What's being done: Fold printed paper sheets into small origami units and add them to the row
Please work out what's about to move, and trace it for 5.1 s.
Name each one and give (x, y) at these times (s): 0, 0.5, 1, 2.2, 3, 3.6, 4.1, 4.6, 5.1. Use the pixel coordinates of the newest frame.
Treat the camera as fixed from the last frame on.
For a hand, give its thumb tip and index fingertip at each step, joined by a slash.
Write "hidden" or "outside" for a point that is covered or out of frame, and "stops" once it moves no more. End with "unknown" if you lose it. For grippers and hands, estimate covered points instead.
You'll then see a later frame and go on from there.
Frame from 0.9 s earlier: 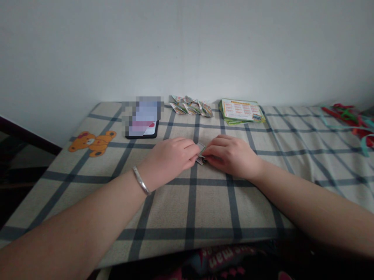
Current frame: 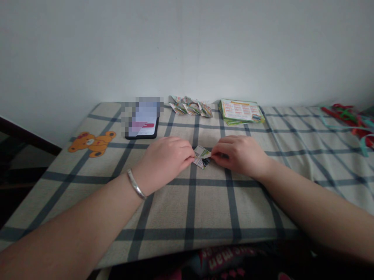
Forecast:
folded printed paper: (202, 156) (202, 157) (203, 158) (209, 161) (209, 160) (208, 160) stops
left hand: (194, 158)/(191, 159) (192, 156)/(189, 158) (193, 154)/(190, 158) (201, 165)/(199, 167) (203, 164)/(203, 163) (201, 164)/(201, 164) (196, 156)/(200, 161) (198, 157)/(201, 156) (200, 159)/(200, 158)

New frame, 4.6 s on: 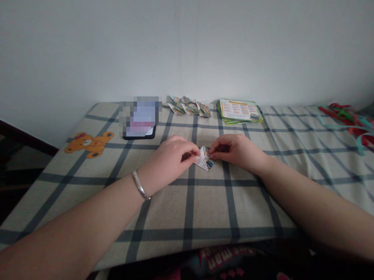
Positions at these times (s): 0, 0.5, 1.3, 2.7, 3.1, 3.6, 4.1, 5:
left hand: (196, 157)/(200, 156) (198, 159)/(199, 158) (197, 160)/(198, 158) (189, 168)/(196, 164) (186, 167)/(196, 164) (189, 167)/(197, 162) (185, 164)/(197, 161) (194, 167)/(200, 164)
right hand: (212, 156)/(210, 155) (211, 155)/(205, 155) (210, 154)/(204, 154) (213, 158)/(209, 161) (219, 158)/(215, 161) (221, 157)/(215, 161) (223, 157)/(219, 161) (217, 161)/(207, 162)

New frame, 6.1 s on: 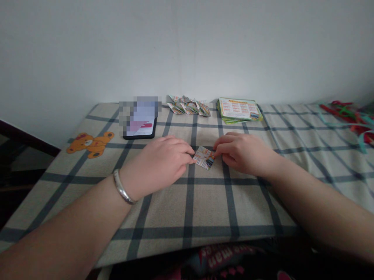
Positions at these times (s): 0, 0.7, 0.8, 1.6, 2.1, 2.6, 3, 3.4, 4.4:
folded printed paper: (203, 157) (203, 160) (202, 160) (199, 158) (199, 155) (201, 149) (203, 149) (201, 155) (200, 157)
left hand: (185, 163)/(195, 163) (194, 161)/(198, 158) (194, 160)/(198, 154) (198, 155)/(198, 148) (196, 151)/(198, 151) (194, 150)/(193, 156) (192, 146)/(193, 150) (193, 152)/(192, 154) (198, 167)/(193, 163)
right hand: (224, 154)/(216, 159) (210, 156)/(210, 155) (209, 156)/(210, 155) (206, 155)/(207, 152) (207, 151)/(208, 151) (209, 154)/(210, 152) (212, 150)/(207, 149) (211, 161)/(204, 159) (208, 164)/(205, 162)

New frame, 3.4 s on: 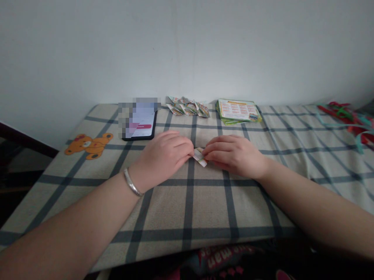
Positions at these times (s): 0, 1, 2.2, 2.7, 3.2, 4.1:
left hand: (192, 154)/(192, 155) (197, 169)/(192, 164) (196, 162)/(193, 163) (196, 158)/(192, 162) (195, 156)/(194, 154) (198, 161)/(198, 159)
right hand: (210, 163)/(203, 160) (207, 166)/(204, 164) (212, 161)/(213, 162) (213, 156)/(212, 158) (211, 155)/(209, 155) (204, 153)/(210, 155)

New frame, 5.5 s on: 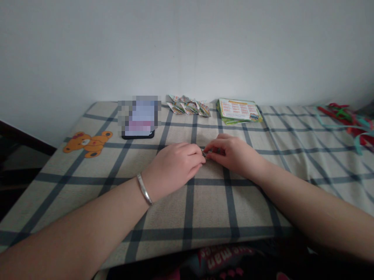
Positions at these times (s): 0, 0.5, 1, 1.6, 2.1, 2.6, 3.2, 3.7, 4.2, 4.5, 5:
left hand: (201, 163)/(204, 163) (200, 164)/(203, 165) (199, 164)/(199, 167) (197, 164)/(198, 167) (198, 167)/(200, 167) (192, 167)/(200, 166) (192, 168)/(197, 169) (192, 166)/(197, 170) (191, 164)/(197, 170) (191, 164)/(196, 169) (195, 163)/(202, 156)
right hand: (210, 154)/(205, 154) (209, 154)/(205, 154) (214, 160)/(209, 162) (214, 162)/(209, 163) (220, 160)/(212, 162) (225, 159)/(217, 160) (227, 158)/(222, 161) (225, 161)/(224, 164) (220, 163)/(217, 163) (218, 161)/(215, 163) (213, 158)/(210, 154)

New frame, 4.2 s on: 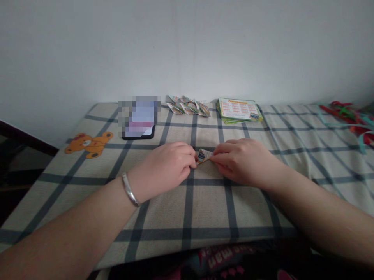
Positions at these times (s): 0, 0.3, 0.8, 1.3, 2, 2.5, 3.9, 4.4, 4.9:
folded printed paper: (203, 156) (204, 155) (202, 155) (199, 154) (198, 151) (196, 148) (201, 152) stops
left hand: (189, 164)/(196, 170) (189, 164)/(194, 169) (193, 163)/(200, 156) (194, 154)/(197, 152) (197, 152)/(198, 150) (197, 152)/(197, 142) (196, 150)/(200, 146) (199, 156)/(204, 146) (200, 156)/(203, 146)
right hand: (219, 163)/(215, 163) (216, 161)/(214, 162) (211, 157)/(208, 153) (210, 157)/(204, 154) (207, 157)/(207, 157) (204, 157)/(200, 155) (204, 156)/(204, 153) (203, 154)/(206, 149) (206, 154)/(206, 149)

